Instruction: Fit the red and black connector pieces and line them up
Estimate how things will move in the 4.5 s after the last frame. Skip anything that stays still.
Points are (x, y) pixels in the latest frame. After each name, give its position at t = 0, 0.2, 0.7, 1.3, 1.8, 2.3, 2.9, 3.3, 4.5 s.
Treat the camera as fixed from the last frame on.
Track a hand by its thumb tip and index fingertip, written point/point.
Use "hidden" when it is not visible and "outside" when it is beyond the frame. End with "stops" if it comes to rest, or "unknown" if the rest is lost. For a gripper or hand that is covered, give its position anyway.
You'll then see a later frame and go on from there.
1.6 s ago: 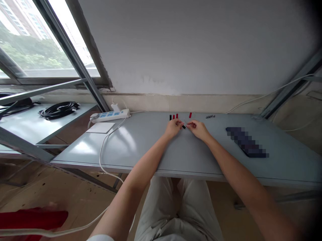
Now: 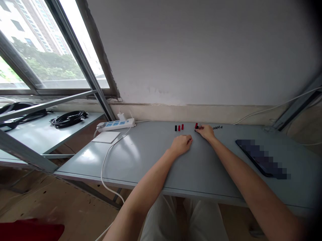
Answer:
red connector piece: (183, 127) (183, 127) (183, 127) (183, 127) (183, 127) (183, 127) (184, 128) (188, 134) (187, 133)
left hand: (192, 141)/(191, 142) (192, 141)/(192, 143) (194, 142)/(193, 144) (194, 143)/(194, 145) (192, 143)/(192, 144) (182, 140)/(182, 141) (183, 134)/(181, 130) (185, 135)/(187, 134) (184, 129)/(185, 131)
right hand: (196, 130)/(198, 130) (196, 129)/(197, 130) (197, 128)/(199, 129) (201, 131)/(201, 130) (199, 131)/(201, 131) (186, 133)/(187, 131) (184, 131)/(185, 131) (191, 136)/(190, 136) (192, 136)/(191, 134)

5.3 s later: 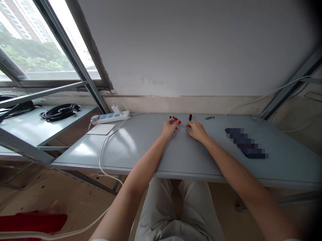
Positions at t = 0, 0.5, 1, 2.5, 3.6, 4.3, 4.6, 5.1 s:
red connector piece: (174, 117) (174, 117) (174, 117) (174, 117) (174, 120) (181, 122) (181, 122) (180, 125)
red connector piece: (178, 121) (183, 127) (187, 121) (190, 118) stops
left hand: (179, 121)/(179, 122) (185, 130)/(184, 129) (189, 123)/(188, 123) (178, 127)/(177, 129) (175, 122)/(173, 119) (179, 122)/(181, 121) stops
right hand: (188, 129)/(187, 127) (198, 125)/(197, 125) (195, 123)/(195, 123) (194, 124)/(195, 124) (176, 123)/(175, 124) (186, 121)/(184, 127) (186, 122)/(183, 124) (185, 126)/(184, 125)

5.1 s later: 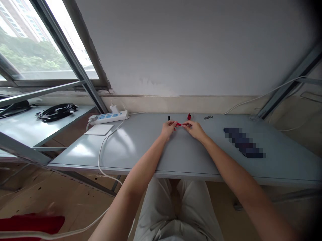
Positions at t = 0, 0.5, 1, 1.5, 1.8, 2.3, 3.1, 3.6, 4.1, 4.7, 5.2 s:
black connector piece: (169, 118) (169, 118) (169, 118) (169, 118) (169, 118) (169, 118) (172, 121) (174, 122) (176, 124) (177, 125) (179, 125)
red connector piece: (179, 125) (179, 123) (184, 123) (187, 119) stops
left hand: (177, 122)/(179, 123) (179, 122)/(178, 122) (187, 126)/(186, 126) (190, 121)/(188, 121) (190, 124)/(188, 124) (190, 123)/(188, 123) (171, 119)/(171, 117) (174, 117)/(175, 121) (175, 119)/(176, 124) (176, 121)/(176, 124) (181, 125)/(179, 125)
right hand: (183, 126)/(182, 125) (185, 129)/(185, 127) (195, 125)/(196, 125) (192, 123)/(195, 124) (192, 123)/(195, 124) (193, 123)/(194, 124) (193, 125)/(196, 126) (184, 123)/(183, 126) (180, 126)/(180, 127) (182, 128)/(182, 126) (192, 128)/(192, 128)

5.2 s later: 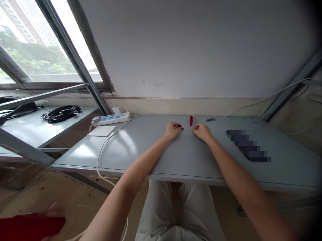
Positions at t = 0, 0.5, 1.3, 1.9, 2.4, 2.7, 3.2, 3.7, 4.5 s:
black connector piece: (181, 127) (187, 124) (188, 127) (190, 124) (190, 124) (192, 125) (190, 125) (188, 125) (166, 122)
left hand: (183, 127)/(181, 127) (189, 128)/(188, 128) (188, 129)/(189, 127) (187, 125)/(188, 123) (187, 125)/(188, 123) (188, 124)/(189, 122) (188, 125)/(188, 125) (187, 122)/(186, 123) (167, 127)/(166, 126)
right hand: (193, 130)/(194, 130) (195, 129)/(195, 129) (195, 130)/(195, 129) (197, 129)/(196, 128) (198, 130)/(196, 129) (198, 129)/(196, 128) (195, 128)/(193, 127) (189, 128)/(188, 127) (186, 129)/(185, 129)

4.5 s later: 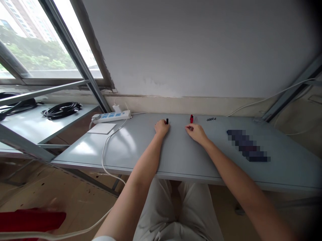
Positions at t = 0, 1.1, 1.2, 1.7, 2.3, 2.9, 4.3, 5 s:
red connector piece: (191, 121) (191, 121) (191, 121) (191, 121) (184, 123) (182, 124) stops
left hand: (168, 125)/(167, 125) (186, 129)/(188, 121) (187, 130)/(189, 121) (189, 124)/(192, 121) (182, 125)/(180, 125) (180, 125)/(179, 125) (182, 128)/(180, 128) (183, 128)/(182, 128)
right hand: (187, 129)/(185, 129) (196, 132)/(194, 129) (195, 133)/(194, 129) (192, 132)/(193, 127) (192, 129)/(193, 125) (192, 121)/(192, 123) stops

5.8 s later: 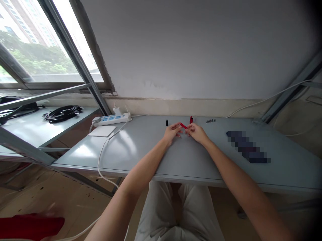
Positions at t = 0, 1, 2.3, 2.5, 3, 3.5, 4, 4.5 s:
red connector piece: (184, 126) (176, 123) (174, 121) stops
red connector piece: (191, 121) (191, 121) (191, 121) (191, 121) (190, 122) (189, 123) (186, 129) (184, 128)
left hand: (182, 127)/(182, 123) (169, 127)/(165, 123) (171, 129)/(168, 126) (183, 132)/(183, 130) (191, 127)/(192, 116) (189, 124)/(189, 124) (184, 128)/(183, 129) (182, 128)/(181, 129)
right hand: (185, 130)/(187, 129) (176, 127)/(177, 126) (183, 128)/(183, 127) (195, 128)/(194, 126) (196, 130)/(195, 126) (194, 129)/(192, 126) (194, 129)/(192, 126) (194, 125)/(194, 127)

